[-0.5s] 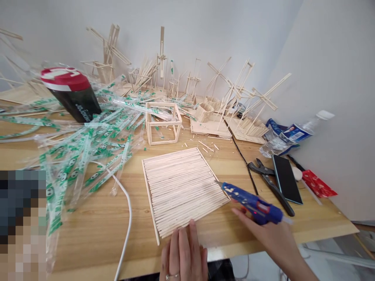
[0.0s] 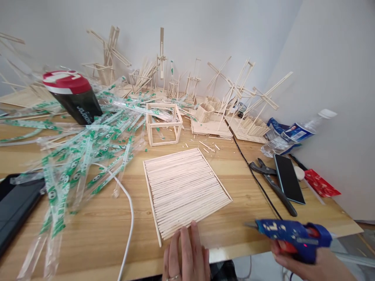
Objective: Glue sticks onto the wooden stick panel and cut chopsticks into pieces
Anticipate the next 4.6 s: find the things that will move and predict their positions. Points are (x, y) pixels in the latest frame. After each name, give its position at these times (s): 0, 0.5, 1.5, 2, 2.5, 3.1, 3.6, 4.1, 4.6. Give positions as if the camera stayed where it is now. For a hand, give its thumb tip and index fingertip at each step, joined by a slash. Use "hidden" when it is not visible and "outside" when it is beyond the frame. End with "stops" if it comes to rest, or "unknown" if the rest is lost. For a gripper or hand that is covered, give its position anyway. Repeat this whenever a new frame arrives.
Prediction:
blue hot glue gun: (293, 234) (292, 239) (256, 226) (272, 217) (258, 223) (229, 230) (199, 234) (227, 223) (205, 234)
right hand: (264, 239)/(265, 240) (285, 251)/(288, 264) (246, 228)/(252, 239) (264, 217)/(278, 241) (250, 222)/(261, 243) (220, 241)/(218, 235) (193, 249)/(190, 244) (217, 235)/(214, 231) (198, 249)/(210, 245)

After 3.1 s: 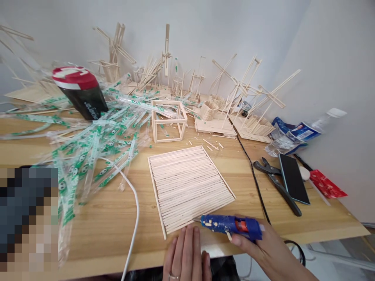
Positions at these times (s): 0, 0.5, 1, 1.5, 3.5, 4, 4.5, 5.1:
blue hot glue gun: (233, 226) (204, 228) (231, 218) (209, 228) (249, 195) (247, 196) (244, 188) (242, 185)
left hand: (197, 248)/(198, 233) (199, 252)/(199, 241) (199, 250)/(197, 233) (199, 252)/(200, 242) unknown
right hand: (225, 236)/(221, 231) (198, 241)/(194, 238) (221, 230)/(218, 227) (203, 241)/(214, 239) (237, 200)/(238, 194) (237, 196)/(239, 196) (233, 193)/(234, 191) (236, 192)/(233, 191)

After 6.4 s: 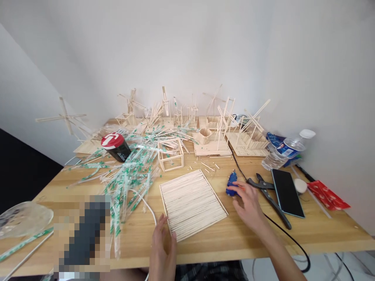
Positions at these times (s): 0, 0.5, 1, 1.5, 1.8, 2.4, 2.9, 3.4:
blue hot glue gun: (232, 183) (239, 188) stops
left hand: (171, 230)/(166, 217) (172, 223)/(163, 210) (169, 221)/(163, 210) (167, 215)/(159, 204) (169, 215)/(162, 203) (172, 205)/(160, 195) (168, 206)/(162, 194) (165, 203)/(159, 193)
right hand: (232, 194)/(228, 188) (213, 188)/(212, 192) (252, 187)/(246, 191) (223, 207)/(220, 195) (219, 209)/(216, 197) (208, 187)/(205, 180) (210, 187)/(205, 182) (213, 189)/(208, 185)

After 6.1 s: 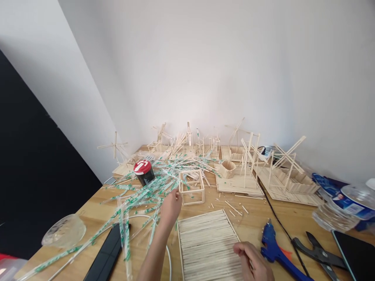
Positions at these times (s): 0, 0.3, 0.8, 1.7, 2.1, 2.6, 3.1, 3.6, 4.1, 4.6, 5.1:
short wooden chopstick piece: (179, 183) (179, 185) (176, 187) (211, 208) (201, 214) (200, 217) (217, 208) (230, 218) (230, 220) (230, 219) (227, 213)
left hand: (182, 193)/(179, 192) (186, 195)/(183, 196) (178, 200)/(176, 195) (190, 213)/(188, 209) (194, 217)/(194, 211) (193, 217)/(194, 219) (189, 217)/(192, 216) stops
right hand: (243, 250)/(235, 254) (245, 248)/(236, 250) (241, 230)/(233, 225) (219, 210)/(215, 211) (209, 217)/(205, 217) (206, 220)/(203, 219) (224, 210)/(220, 210) (229, 218)/(234, 224) (229, 219)/(234, 226) (229, 220)/(233, 226) (227, 216)/(228, 219)

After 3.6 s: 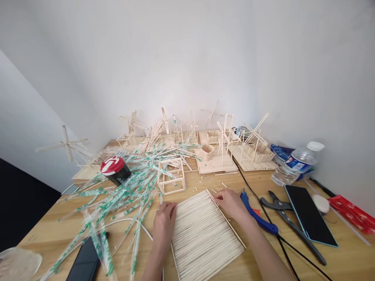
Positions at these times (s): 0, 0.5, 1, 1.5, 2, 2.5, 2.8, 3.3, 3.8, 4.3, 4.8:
short wooden chopstick piece: (213, 197) (213, 199) (213, 198) (210, 193) (178, 207) (173, 207) (173, 208) (176, 205) (182, 208) (182, 211) (184, 215)
longer wooden chopstick piece: hidden hidden hidden hidden hidden hidden hidden (190, 178) (183, 212) (182, 217) (185, 221)
left hand: (175, 206)/(178, 206) (174, 206)/(178, 206) (175, 207)/(178, 206) (176, 205)/(178, 204) (179, 204)/(182, 206) (173, 200)/(176, 204) (173, 200)/(176, 204) (175, 202)/(180, 201) (181, 204)/(184, 206) (182, 205)/(184, 210) (185, 209)/(186, 212)
right hand: (211, 197)/(216, 201) (211, 198)/(216, 203) (212, 199)/(216, 203) (210, 196)/(211, 198) (186, 206)/(183, 208) (184, 162)/(185, 158) (181, 159)/(182, 156) (184, 170)/(184, 171) (175, 200)/(178, 203) (175, 207)/(178, 210) (178, 209)/(180, 213)

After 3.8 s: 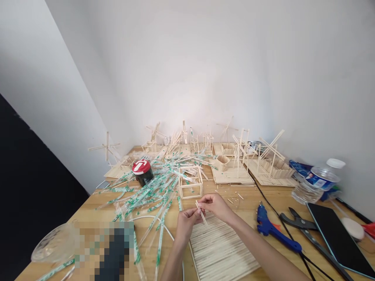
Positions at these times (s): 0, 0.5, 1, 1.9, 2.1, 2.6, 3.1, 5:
short wooden chopstick piece: (200, 212) (201, 214) (203, 217) (202, 207) (205, 203) (198, 212) stops
longer wooden chopstick piece: (202, 214) (203, 217) (206, 221) (204, 207) (207, 201) (200, 212) stops
black smartphone with light blue edge: (338, 234) (338, 234) (338, 234) (338, 234) (338, 234) (338, 234) (338, 234) outside
left hand: (200, 207)/(202, 210) (201, 208)/(203, 213) (204, 212)/(205, 216) (198, 205)/(199, 209) (205, 212)/(202, 206) (205, 212)/(203, 209) (208, 215)/(205, 212) (203, 216)/(204, 211)
right hand: (195, 202)/(198, 206) (197, 207)/(199, 211) (199, 210)/(200, 214) (201, 210)/(199, 213) (203, 214)/(203, 220) (201, 226)/(203, 228) (206, 231)/(208, 226) outside

